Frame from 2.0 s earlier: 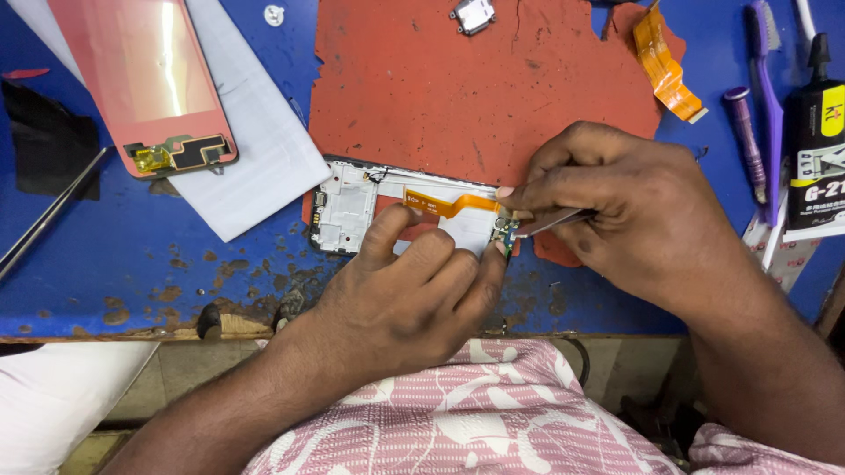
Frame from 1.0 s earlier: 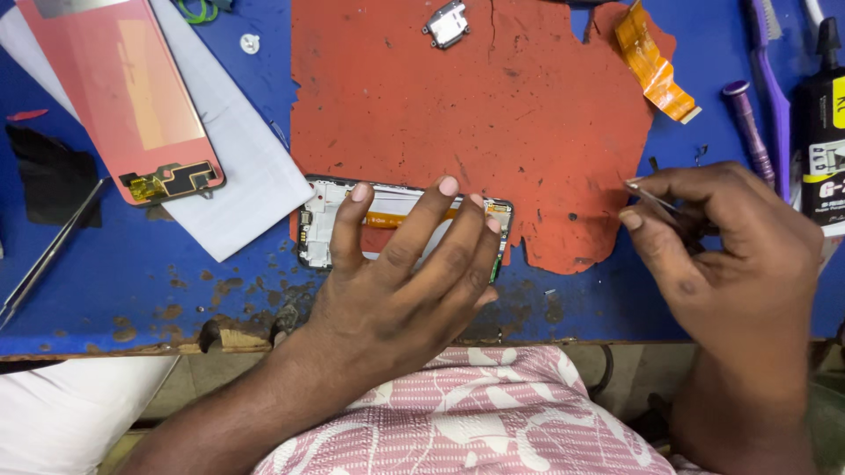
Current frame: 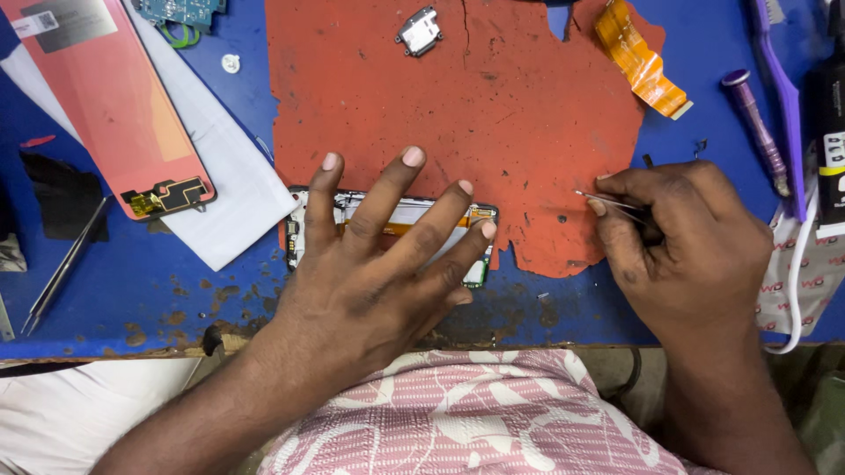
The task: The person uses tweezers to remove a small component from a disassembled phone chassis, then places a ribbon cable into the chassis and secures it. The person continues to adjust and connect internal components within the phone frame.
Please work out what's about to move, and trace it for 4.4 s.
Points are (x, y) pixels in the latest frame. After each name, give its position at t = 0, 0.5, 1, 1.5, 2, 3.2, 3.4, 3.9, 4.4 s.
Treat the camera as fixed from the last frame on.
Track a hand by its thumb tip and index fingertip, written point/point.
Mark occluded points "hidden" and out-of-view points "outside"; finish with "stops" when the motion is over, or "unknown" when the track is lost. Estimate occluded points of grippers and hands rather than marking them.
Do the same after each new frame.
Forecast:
steel tweezers: (634, 211) (587, 191) (563, 192) (606, 187) (608, 185) (612, 194) (625, 195) (623, 199) (621, 208)
left hand: (461, 305)/(477, 235) (455, 308)/(472, 234) (446, 296)/(473, 232) (449, 289)/(476, 227) (448, 283)/(477, 221) (390, 264)/(396, 223) (396, 261)/(406, 222) (407, 247)/(400, 224) (402, 244)/(382, 232)
right hand: (605, 189)/(617, 184) (587, 199)/(596, 170) (555, 219)/(543, 198) (618, 210)/(624, 201) (611, 211)/(625, 193) (616, 212)/(623, 191) (618, 204)/(634, 183) (610, 205)/(629, 179) (599, 206)/(621, 188)

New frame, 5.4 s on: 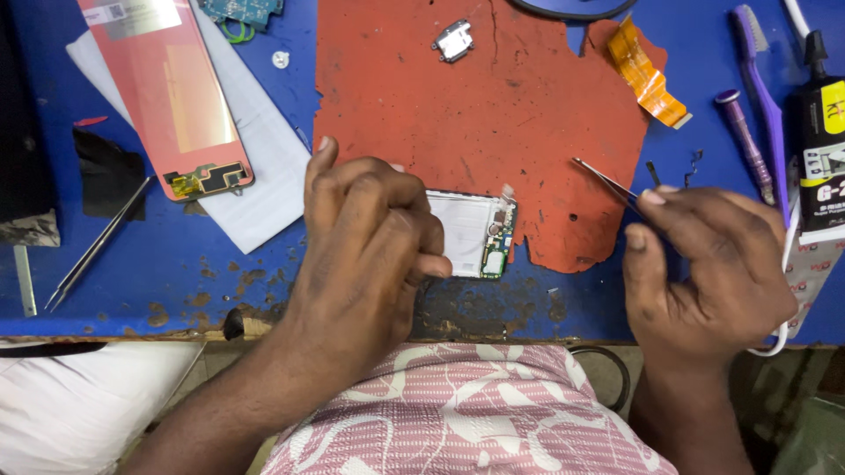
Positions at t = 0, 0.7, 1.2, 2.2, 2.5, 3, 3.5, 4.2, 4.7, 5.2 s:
steel tweezers: (634, 202) (619, 244) (605, 282) (595, 298) (714, 264) (648, 288) (698, 294) (726, 166) (734, 127) (744, 128)
narrow orange ribbon cable with metal SIM socket: hidden (433, 264) (475, 266) (463, 276) (448, 250) (445, 240) (409, 164) (375, 101) stops
left hand: (446, 253)/(425, 246) (377, 264)/(402, 266) (428, 246)/(423, 248) (466, 300)/(459, 285) (444, 286)/(448, 294) (442, 272)/(446, 282) (386, 202)/(382, 171) outside unknown
right hand: (627, 219)/(643, 201) (672, 237)/(689, 217) (494, 284)/(510, 255) (490, 286)/(490, 248) (713, 233)/(585, 247) (558, 274)/(593, 251) (609, 243)/(660, 250) unknown

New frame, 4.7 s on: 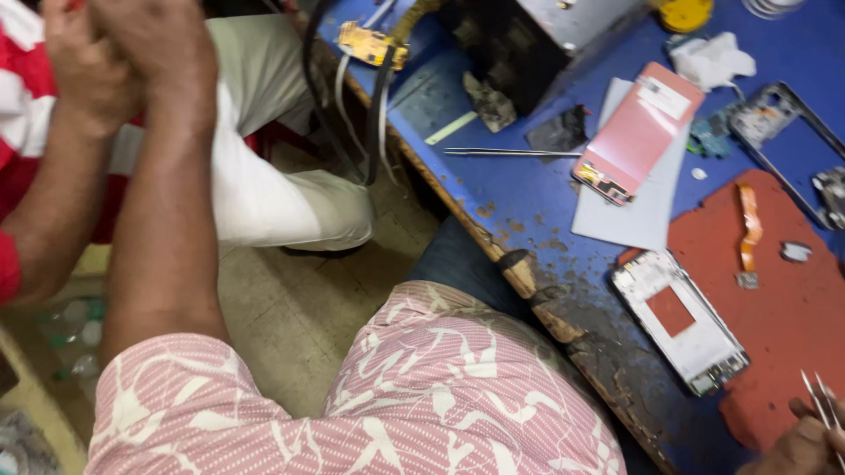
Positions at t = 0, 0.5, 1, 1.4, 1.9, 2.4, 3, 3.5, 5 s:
steel tweezers: (829, 416) (838, 421) (780, 391) (788, 417) outside outside outside outside hidden
bare phone frame without circuit board: hidden (130, 11) (653, 264) (657, 319) (707, 308) (693, 291) (701, 301) (714, 320) hidden
right hand: (813, 410)/(815, 388) (817, 410)/(819, 390) (703, 368)/(726, 316) (710, 384)/(717, 337) outside (842, 432)/outside (815, 425)/outside (808, 411)/(835, 417) outside

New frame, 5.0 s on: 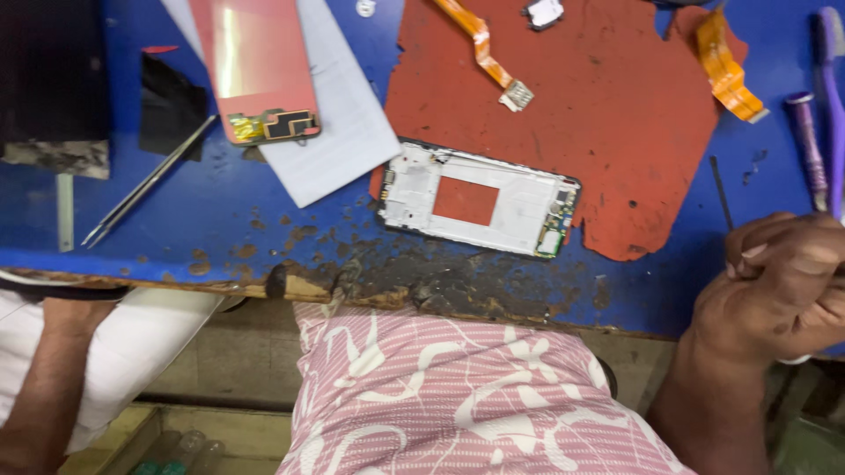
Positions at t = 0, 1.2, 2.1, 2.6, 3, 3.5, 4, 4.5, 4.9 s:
steel tweezers: hidden hidden (558, 289) (650, 157) (554, 83) (569, 241) (576, 226) (578, 226) (570, 226)
narrow orange ribbon cable with metal SIM socket: (481, 44) (481, 44) (481, 44) (481, 44) (484, 62) (519, 194) stops
left hand: (113, 255)/(76, 243) (313, 307)/(324, 298) (483, 217)/(477, 186) (496, 236)/(487, 179) (498, 243)/(490, 177) (492, 243)/(481, 182) (497, 243)/(481, 192) (496, 245)/(481, 188) (497, 245)/(479, 197)
right hand: (822, 249)/(760, 264) (784, 252)/(731, 258) (546, 269)/(537, 225) (601, 151)/(607, 132) (529, 107)/(551, 92) (562, 217)/(572, 195) (551, 201)/(570, 187) (551, 195)/(581, 206) (549, 196)/(579, 216)

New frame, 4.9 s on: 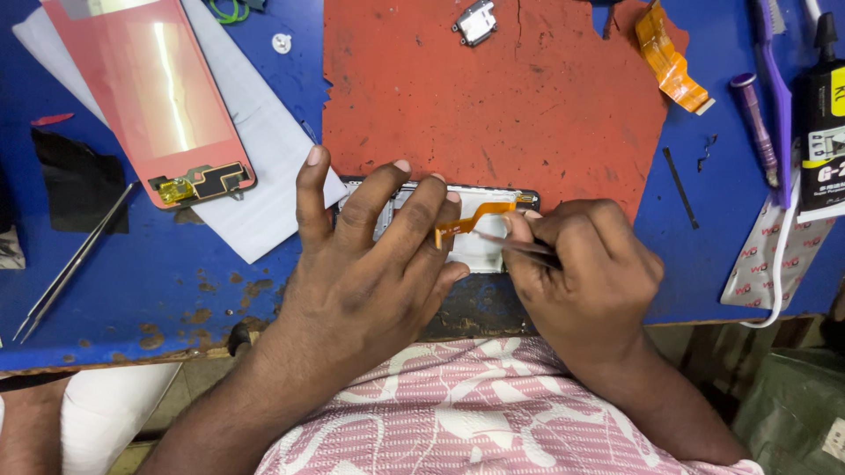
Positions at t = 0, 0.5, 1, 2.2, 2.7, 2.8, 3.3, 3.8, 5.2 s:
steel tweezers: (535, 248) (579, 249) (569, 268) (552, 255) (552, 279) (555, 276) (574, 283) (666, 239) (640, 238)
narrow orange ribbon cable with metal SIM socket: (479, 216) (474, 214) (472, 214) (474, 221) (474, 217) (466, 218) (463, 224) (460, 232) (463, 270)
left hand: (461, 275)/(437, 225) (458, 275)/(428, 242) (455, 276)/(427, 237) (451, 276)/(425, 238) (424, 264)/(418, 222) (384, 261)/(409, 228) (485, 288)/(496, 220) (493, 297)/(511, 239) (399, 278)/(390, 238)
right hand: (511, 217)/(543, 238) (561, 217)/(550, 195) (561, 231)/(527, 206) (546, 247)/(533, 222) (554, 237)/(524, 212) (554, 238)/(526, 215) (550, 239)/(529, 215) (614, 219)/(642, 194) (530, 259)/(539, 235)

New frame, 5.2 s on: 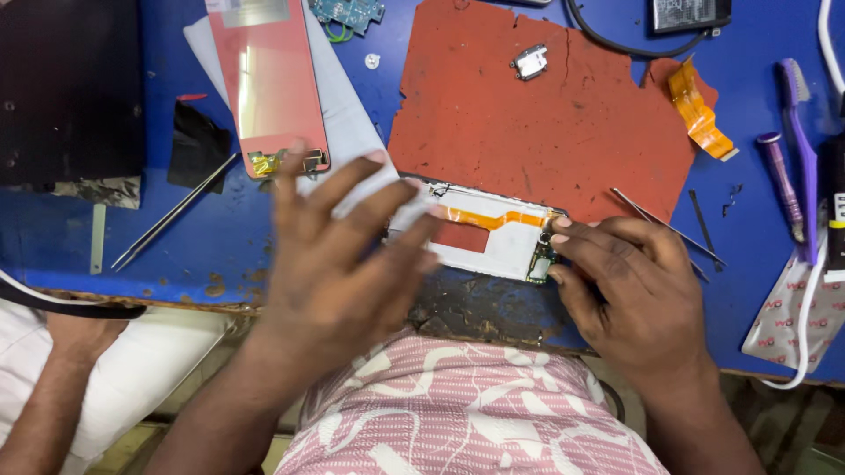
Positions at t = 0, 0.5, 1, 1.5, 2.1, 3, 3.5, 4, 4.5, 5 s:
wide orange ribbon cable: (698, 115) (698, 115) (698, 115) (698, 115) (698, 115) (559, 253) (500, 332) (474, 310) (490, 306) (508, 295)
small silver and black speaker module: (531, 62) (531, 62) (553, 75) (607, 270) (568, 273) (574, 236) stops
left hand: (437, 260)/(437, 220) (411, 257)/(423, 230) (418, 243)/(435, 217) (416, 270)/(437, 260) (493, 315)/(513, 295) (480, 301)/(515, 280) (482, 343)/(489, 317) (421, 322)/(424, 302) (469, 336)/(475, 313) (494, 323)/(504, 299)
right hand: (555, 263)/(565, 238) (590, 234)/(589, 223) (555, 85)/(556, 62) (617, 272)/(628, 262) (584, 271)/(588, 265) (593, 277)/(640, 260) (516, 330)/(531, 312) (522, 332)/(537, 323) (520, 320)/(534, 311) (522, 308)/(543, 297)

